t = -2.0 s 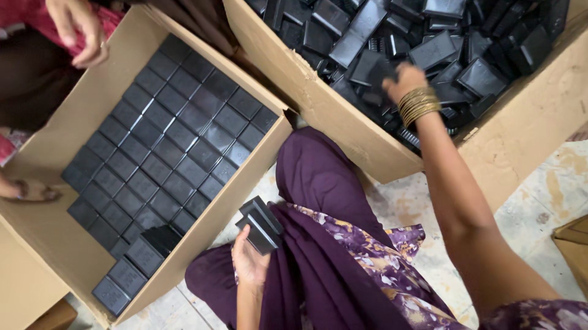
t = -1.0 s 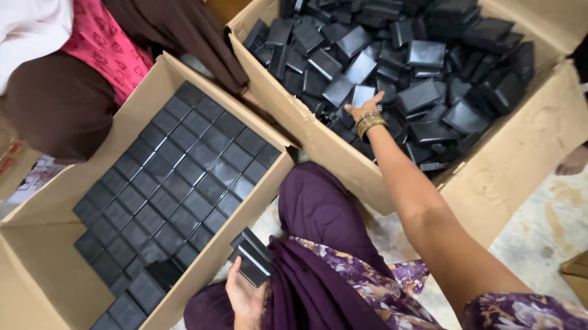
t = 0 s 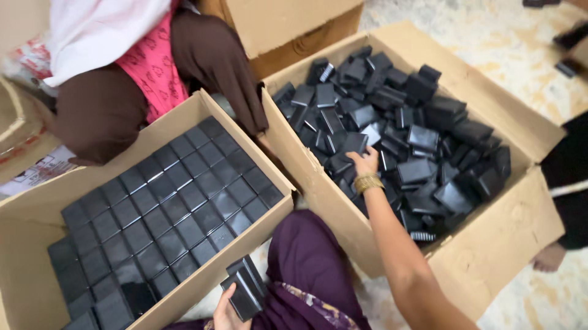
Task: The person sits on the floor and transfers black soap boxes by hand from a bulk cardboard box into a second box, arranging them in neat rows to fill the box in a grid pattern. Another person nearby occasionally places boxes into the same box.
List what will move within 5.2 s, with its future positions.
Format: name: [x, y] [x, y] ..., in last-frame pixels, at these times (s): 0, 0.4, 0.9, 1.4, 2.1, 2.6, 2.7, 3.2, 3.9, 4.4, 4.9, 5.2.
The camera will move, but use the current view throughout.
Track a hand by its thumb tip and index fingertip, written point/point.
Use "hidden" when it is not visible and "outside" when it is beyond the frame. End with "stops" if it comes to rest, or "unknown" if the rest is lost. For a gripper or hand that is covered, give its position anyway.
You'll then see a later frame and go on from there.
stack of black soap boxes: [245, 288] [239, 295] [271, 263] [311, 269] [312, 272] [162, 255] [157, 281] [142, 294] stops
black soap box: [354, 145] [346, 174] [351, 160] [314, 285] [317, 291] [160, 253] [155, 281] [142, 294] stops
stack of black soap boxes: hidden hidden hidden hidden hidden hidden hidden hidden hidden [420, 205] [350, 210] [275, 304]
left hand: [232, 285]/[241, 269] [223, 296]/[231, 283] [255, 261]/[258, 247] [279, 253]/[304, 243] [276, 258]/[292, 241] outside outside outside outside outside [277, 295]/[264, 262] [271, 295]/[273, 273]
right hand: [347, 148]/[367, 139] [336, 188]/[356, 159] [350, 177]/[375, 149] [309, 306]/[315, 242] [310, 313]/[321, 233] [148, 264]/[166, 239] [137, 294]/[168, 274] [151, 288]/[166, 245] [414, 181]/[414, 162] [421, 212]/[419, 174] [346, 216]/[350, 194] [341, 160]/[343, 154]

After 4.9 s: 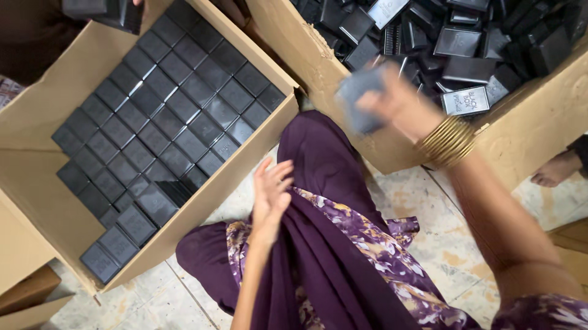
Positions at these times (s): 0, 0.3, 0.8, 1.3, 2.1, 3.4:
stack of black soap boxes: [363, 99] [286, 201] [248, 223] [250, 214] [247, 211] [317, 179]
left hand: [286, 195]/[270, 166] [281, 195]/[280, 174] [232, 224]/[239, 206] [233, 215]/[241, 197] [231, 212]/[236, 195] [287, 158]/[302, 138]
right hand: [358, 106]/[363, 80] [351, 34]/[353, 27] [339, 4]/outside [366, 77]/[396, 31] [394, 81]/[437, 34] [325, 211]/[326, 134]

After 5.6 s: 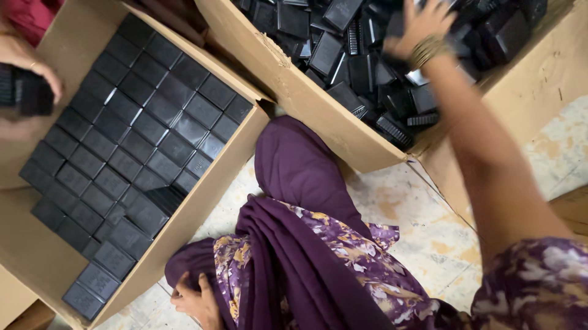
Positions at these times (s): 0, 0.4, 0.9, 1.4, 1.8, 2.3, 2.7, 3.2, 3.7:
stack of black soap boxes: hidden [374, 38] [292, 236] [280, 241] [285, 216] [269, 195] [270, 195] [293, 182] [300, 189]
left hand: [202, 274]/[183, 273] [221, 224]/[205, 211] [286, 239]/[296, 207] [283, 250]/[287, 223] [287, 227]/[288, 202] [250, 194]/[260, 178] [255, 190]/[260, 173] [259, 166]/[274, 150] [260, 169]/[283, 150]
right hand: [389, 44]/outside [352, 63]/[368, 17] [424, 99]/[416, 68] [396, 41]/[391, 24] [398, 68]/[417, 34] [394, 109]/[401, 73] [387, 113]/[388, 69] [333, 169]/[335, 133] [317, 224]/[311, 150]

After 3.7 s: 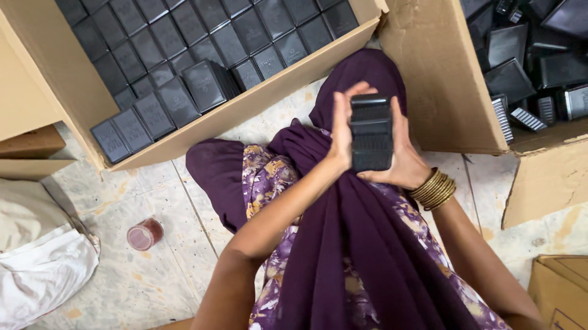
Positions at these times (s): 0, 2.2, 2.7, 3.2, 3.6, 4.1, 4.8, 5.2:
stack of black soap boxes: [371, 133] [236, 68] stops
stack of black soap boxes: hidden hidden outside [355, 117] [348, 140] [339, 134] [331, 121] [367, 120]
left hand: [337, 94]/[367, 86] [212, 63]/[192, 49] [289, 106]/[281, 86] [339, 98]/[350, 90] [346, 124]/[351, 107] [327, 113]/[332, 95] [316, 103]/[321, 85] [346, 94]/[346, 72]

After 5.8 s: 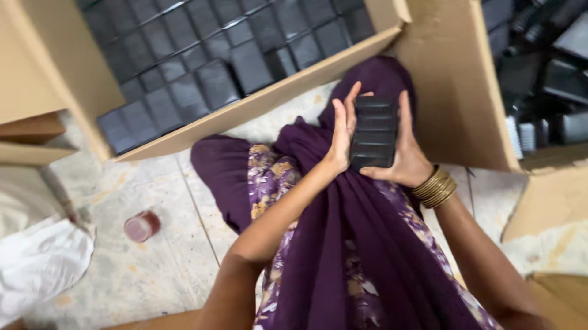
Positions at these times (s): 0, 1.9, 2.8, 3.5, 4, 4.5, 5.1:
stack of black soap boxes: [374, 132] [275, 55] stops
stack of black soap boxes: hidden hidden [364, 140] [335, 174] [300, 164] [299, 148] [311, 136]
left hand: [331, 102]/[356, 83] [243, 159]/[243, 154] [346, 95]/[385, 116] [317, 182]/[351, 147] [288, 164]/[314, 131] [288, 152]/[298, 121] [300, 135]/[310, 118]

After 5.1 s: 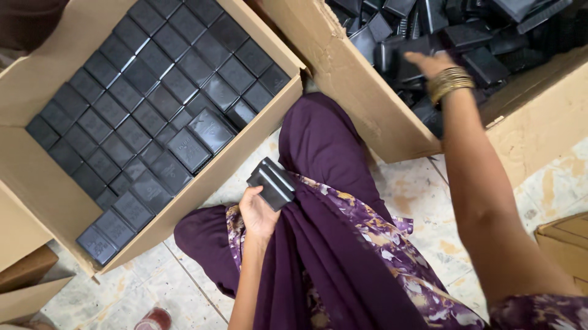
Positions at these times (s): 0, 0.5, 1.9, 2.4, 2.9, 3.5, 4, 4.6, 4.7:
stack of black soap boxes: [272, 183] [263, 190] [315, 176] [317, 175] [324, 172] [267, 85] [237, 111] [230, 114] [230, 114]
left hand: [260, 186]/[266, 168] [251, 192]/[257, 173] [278, 156]/[299, 148] [277, 159]/[297, 153] [278, 154]/[305, 138] [238, 182]/[255, 158] [218, 226]/[226, 215] [216, 211]/[221, 205] [216, 207]/[220, 201]
right hand: [397, 63]/[425, 53] [401, 83]/[405, 49] [404, 57]/[414, 36] [400, 106]/[405, 88] [333, 212]/[338, 133] [267, 116]/[268, 39] [226, 124]/[257, 103] [444, 52]/[460, 13] [444, 61]/[470, 7]

